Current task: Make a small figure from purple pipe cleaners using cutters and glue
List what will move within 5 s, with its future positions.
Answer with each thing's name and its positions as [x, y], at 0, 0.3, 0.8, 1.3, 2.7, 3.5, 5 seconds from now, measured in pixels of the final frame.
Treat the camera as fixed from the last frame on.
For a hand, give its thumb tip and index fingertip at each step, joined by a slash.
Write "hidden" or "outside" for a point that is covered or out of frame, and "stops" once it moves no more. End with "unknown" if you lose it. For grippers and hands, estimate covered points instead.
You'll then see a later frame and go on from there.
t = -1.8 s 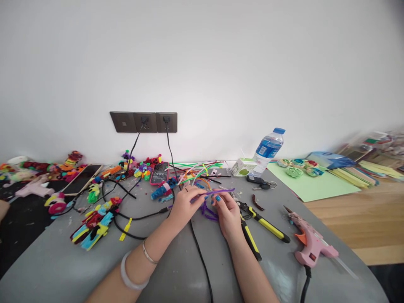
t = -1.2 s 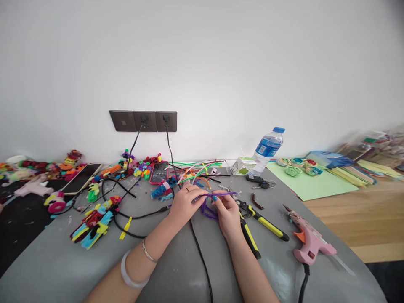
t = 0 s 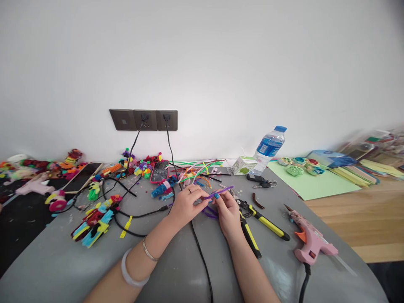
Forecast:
purple pipe cleaner: [217, 194] [217, 194] [218, 193] [218, 194] [215, 197] [205, 194] [175, 172]
left hand: [209, 199]/[209, 199] [209, 199]/[208, 200] [205, 196]/[208, 198] [206, 198]/[209, 195] [211, 199]/[209, 199] [204, 196]/[206, 196] [180, 171]/[177, 171]

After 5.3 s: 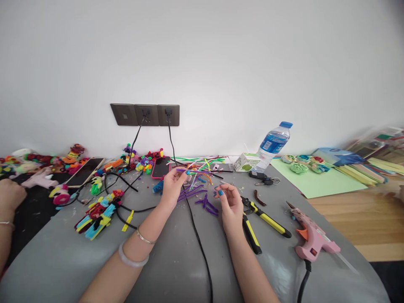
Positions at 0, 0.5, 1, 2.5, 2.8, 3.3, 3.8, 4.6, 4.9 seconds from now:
purple pipe cleaner: [188, 173] [211, 186] [208, 189] [205, 188] [208, 189] [216, 195] stops
left hand: [189, 172]/[187, 171] [206, 188]/[205, 186] [210, 190]/[208, 190] [207, 183]/[203, 189] [209, 186]/[203, 190] [219, 207]/[211, 210] [218, 208]/[212, 210] [212, 201]/[209, 206] [213, 199]/[211, 210]
right hand: [221, 190]/[221, 188] [223, 191]/[223, 185] [213, 194]/[212, 196] [211, 196]/[210, 195] [216, 196]/[216, 195] [221, 197]/[220, 197] [219, 196]/[218, 195] stops

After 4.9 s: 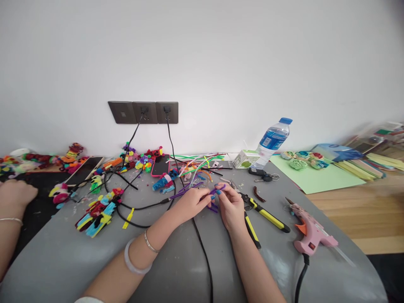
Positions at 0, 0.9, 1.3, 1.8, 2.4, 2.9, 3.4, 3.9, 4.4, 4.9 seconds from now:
purple pipe cleaner: [214, 191] [213, 190] [213, 191] [210, 186] [210, 185] [209, 182] stops
pink hot glue gun: [311, 231] [311, 231] [311, 231] [311, 231] [318, 227] [322, 207] [267, 207] [240, 207] stops
left hand: [212, 196]/[211, 206] [209, 191]/[210, 190] [208, 193]/[211, 193] [205, 188]/[207, 189] [203, 187]/[205, 187] [204, 186]/[204, 185] [202, 183]/[202, 181] stops
right hand: [218, 190]/[218, 189] [217, 189]/[218, 188] [217, 188]/[217, 189] [263, 207]/[260, 196] [306, 236]/[306, 235] [316, 232]/[317, 220] [268, 221]/[250, 229] [243, 221]/[226, 226] [238, 221]/[223, 221] [238, 221]/[223, 221]

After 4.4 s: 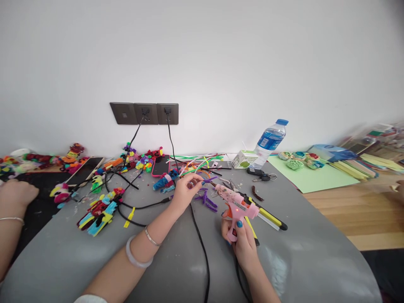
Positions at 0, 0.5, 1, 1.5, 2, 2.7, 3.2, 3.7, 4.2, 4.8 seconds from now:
pink hot glue gun: [237, 205] [237, 205] [238, 206] [279, 214] [330, 217] [309, 211] [296, 207] stops
right hand: [238, 219]/[222, 219] [238, 219]/[223, 220] [238, 218]/[224, 219] [271, 229]/[262, 244] [317, 212]/[303, 215] unknown

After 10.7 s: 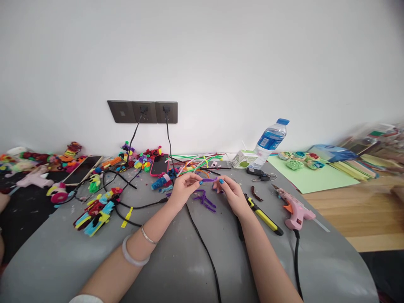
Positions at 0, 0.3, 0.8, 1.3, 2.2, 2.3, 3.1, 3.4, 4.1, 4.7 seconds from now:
purple pipe cleaner: [209, 180] [210, 183] [212, 185] stops
left hand: [203, 184]/[201, 181] [204, 186]/[203, 184] [204, 188]/[208, 186] [204, 191]/[212, 189] [204, 190]/[210, 188] [204, 191]/[211, 190] [205, 192]/[212, 193] [205, 192]/[212, 193] [204, 192]/[211, 193] [203, 188]/[209, 188]

